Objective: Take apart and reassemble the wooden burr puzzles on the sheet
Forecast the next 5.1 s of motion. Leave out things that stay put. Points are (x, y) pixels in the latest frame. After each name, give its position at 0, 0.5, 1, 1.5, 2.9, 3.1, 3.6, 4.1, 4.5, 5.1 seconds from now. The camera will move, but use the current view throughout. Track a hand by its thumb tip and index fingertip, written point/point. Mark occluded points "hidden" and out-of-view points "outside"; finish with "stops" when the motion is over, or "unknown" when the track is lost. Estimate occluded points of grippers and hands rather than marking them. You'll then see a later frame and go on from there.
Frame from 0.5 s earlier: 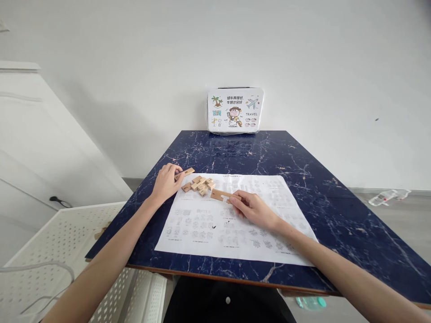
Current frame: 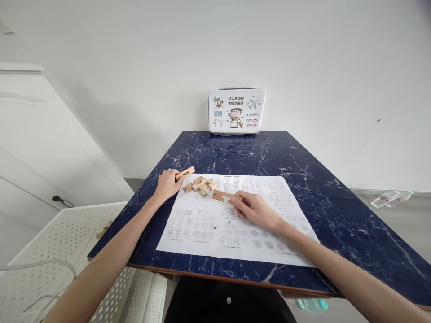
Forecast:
notched brown wooden slat: (223, 196) (228, 192) (226, 201) (218, 204) (209, 205) (209, 205) (209, 205) (209, 205) (209, 205) hidden
slotted brown wooden slat: (185, 172) (194, 168) (194, 176) (194, 177) (180, 173) (183, 173) (231, 186) (230, 175) (227, 176) (230, 178)
brown wooden slat with dark mark: (188, 188) (188, 188) hidden hidden hidden hidden (234, 185) (234, 181) (232, 181) (233, 185)
left hand: (185, 176)/(181, 178) (190, 170)/(188, 174) (193, 178)/(191, 178) (198, 182)/(196, 175) (178, 177)/(181, 169) (183, 174)/(183, 168) (235, 192)/(235, 184) (227, 183)/(224, 169) (229, 186)/(226, 176) (227, 191)/(230, 174)
right hand: (230, 199)/(238, 210) (237, 189)/(238, 202) (233, 198)/(231, 201) (235, 205)/(223, 190) (231, 209)/(225, 211) (232, 208)/(225, 210) (236, 191)/(235, 199) (242, 182)/(239, 189) (241, 185)/(240, 190) (240, 188)/(238, 195)

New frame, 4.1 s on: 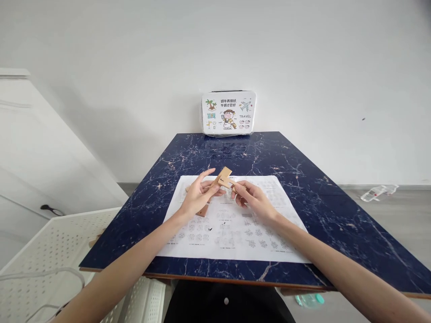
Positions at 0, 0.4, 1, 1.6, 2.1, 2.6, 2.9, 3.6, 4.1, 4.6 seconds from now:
slotted brown wooden slat: (223, 178) (220, 178) (223, 180) (224, 182) (226, 183) (230, 188) (230, 187) (230, 187) (232, 183) (229, 196)
brown wooden slat with dark mark: (228, 183) (226, 182) (227, 187) (227, 187) (224, 184) (224, 185) (224, 183) (225, 184) (227, 180) (240, 197)
left hand: (221, 185)/(217, 172) (223, 188)/(220, 178) (221, 193)/(223, 176) (222, 197)/(225, 177) (221, 194)/(226, 178) (225, 199)/(232, 184) (225, 196)/(228, 189) (224, 196)/(227, 190) (227, 202)/(231, 186) unknown
right hand: (235, 184)/(233, 191) (235, 187)/(234, 192) (233, 189)/(232, 197) (233, 190)/(230, 195) (230, 191)/(228, 201) (229, 192)/(229, 205) (229, 192)/(227, 201) (228, 193)/(224, 202) (237, 185)/(232, 194) (242, 194)/(245, 208)

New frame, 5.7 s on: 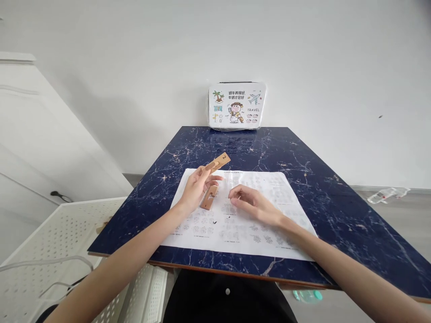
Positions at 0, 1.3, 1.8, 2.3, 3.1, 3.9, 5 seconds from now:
notched brown wooden slat: (209, 197) (229, 197) (232, 191) (245, 170) (231, 181) (222, 188) (229, 183)
slotted brown wooden slat: hidden hidden hidden (225, 183) (221, 193) (218, 198) (233, 181)
brown wooden slat with dark mark: (217, 163) (229, 175) (227, 173) (229, 175) (220, 180) (222, 183) (228, 184)
left hand: (213, 167)/(215, 171) (222, 176)/(221, 182) (221, 175)/(221, 179) (223, 176)/(220, 180) (223, 179)/(226, 179) (221, 178)/(225, 182) (208, 158)/(229, 169)
right hand: (231, 200)/(231, 202) (232, 205)/(228, 198) (236, 193)/(239, 196) (250, 173)/(244, 174) (241, 184)/(232, 182) (231, 195)/(230, 202) (233, 192)/(230, 199)

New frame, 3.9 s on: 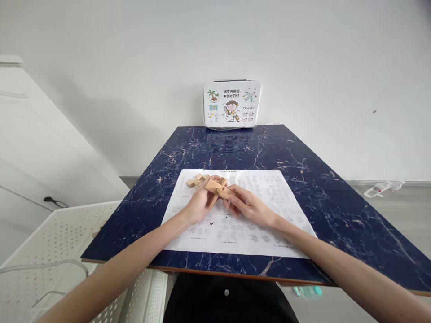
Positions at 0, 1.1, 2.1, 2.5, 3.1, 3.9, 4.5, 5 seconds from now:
notched brown wooden slat: (217, 189) (223, 184) (274, 170) stops
slotted brown wooden slat: (214, 199) (229, 181) (275, 170) stops
brown wooden slat with dark mark: (218, 184) (223, 184) (275, 170) stops
pale wooden burr puzzle pieces: (195, 180) (195, 180) (200, 182) (202, 184) (213, 192) (207, 179) (199, 178) (218, 183)
left hand: (217, 179)/(221, 182) (202, 158)/(224, 170) (202, 183)/(199, 174) (211, 193)/(205, 176) (218, 204)/(216, 179) (210, 191)/(212, 171) (202, 164)/(205, 183) (218, 189)/(224, 178)
right hand: (227, 195)/(226, 202) (228, 193)/(226, 200) (252, 169)/(255, 176) (235, 183)/(238, 187) (226, 206)/(223, 186) (229, 193)/(233, 178) (235, 182)/(240, 195) (231, 188)/(227, 187)

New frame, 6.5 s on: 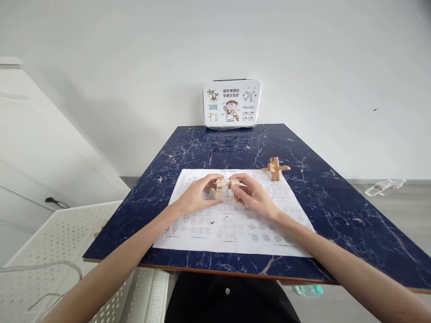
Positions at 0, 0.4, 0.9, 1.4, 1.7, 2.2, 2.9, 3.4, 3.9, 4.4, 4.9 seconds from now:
pale wooden burr puzzle pieces: (221, 188) (219, 188) (218, 186) (219, 191) (223, 201) (222, 186) (202, 167) (212, 177) (213, 177) (214, 180) (222, 188)
pale wooden key bar: hidden hidden hidden hidden (200, 185) (200, 185) (200, 185) (200, 185) (215, 207) (230, 182) (230, 190)
left hand: (224, 203)/(224, 179) (228, 205)/(225, 180) (225, 200)/(222, 174) (226, 206)/(226, 177) (227, 217)/(234, 188) (220, 185)/(223, 180) (203, 167)/(204, 174) (213, 176)/(213, 179) (212, 175)/(214, 184) (214, 178)/(215, 176) (222, 187)/(225, 178)
right hand: (232, 186)/(230, 182) (230, 194)/(227, 189) (227, 199)/(223, 187) (228, 197)/(227, 194) (227, 193)/(228, 197) (228, 190)/(232, 197) (226, 195)/(227, 194) (226, 199)/(226, 196) (222, 210)/(223, 209) (237, 180)/(231, 181) (231, 187)/(226, 191)

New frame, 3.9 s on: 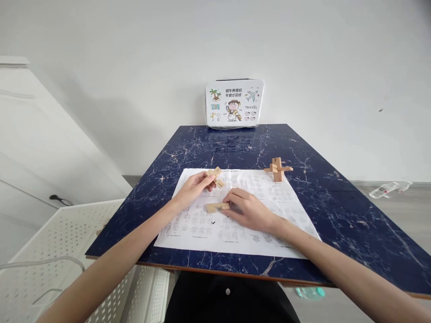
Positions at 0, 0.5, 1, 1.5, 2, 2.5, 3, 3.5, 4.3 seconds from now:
pale wooden burr puzzle pieces: (215, 177) (215, 180) (224, 188) (223, 187) (224, 189) (225, 190) (225, 193) (236, 175) (257, 158)
pale wooden key bar: (217, 206) (232, 182) (232, 189) (230, 189) (230, 189) (229, 188) (227, 192) (236, 175) (257, 158)
left hand: (214, 175)/(216, 184) (216, 178)/(216, 176) (224, 187)/(226, 178) (223, 188)/(230, 177) (231, 204)/(232, 178) (231, 205)/(231, 178) (231, 210)/(233, 182) (226, 195)/(222, 166) (217, 195)/(220, 195)
right hand: (223, 210)/(225, 208) (239, 180)/(233, 181) (233, 187)/(228, 191) (231, 191)/(225, 189) (229, 190)/(225, 195) (230, 189)/(225, 193) (230, 193)/(240, 205) (240, 174)/(241, 189) (226, 193)/(230, 201)

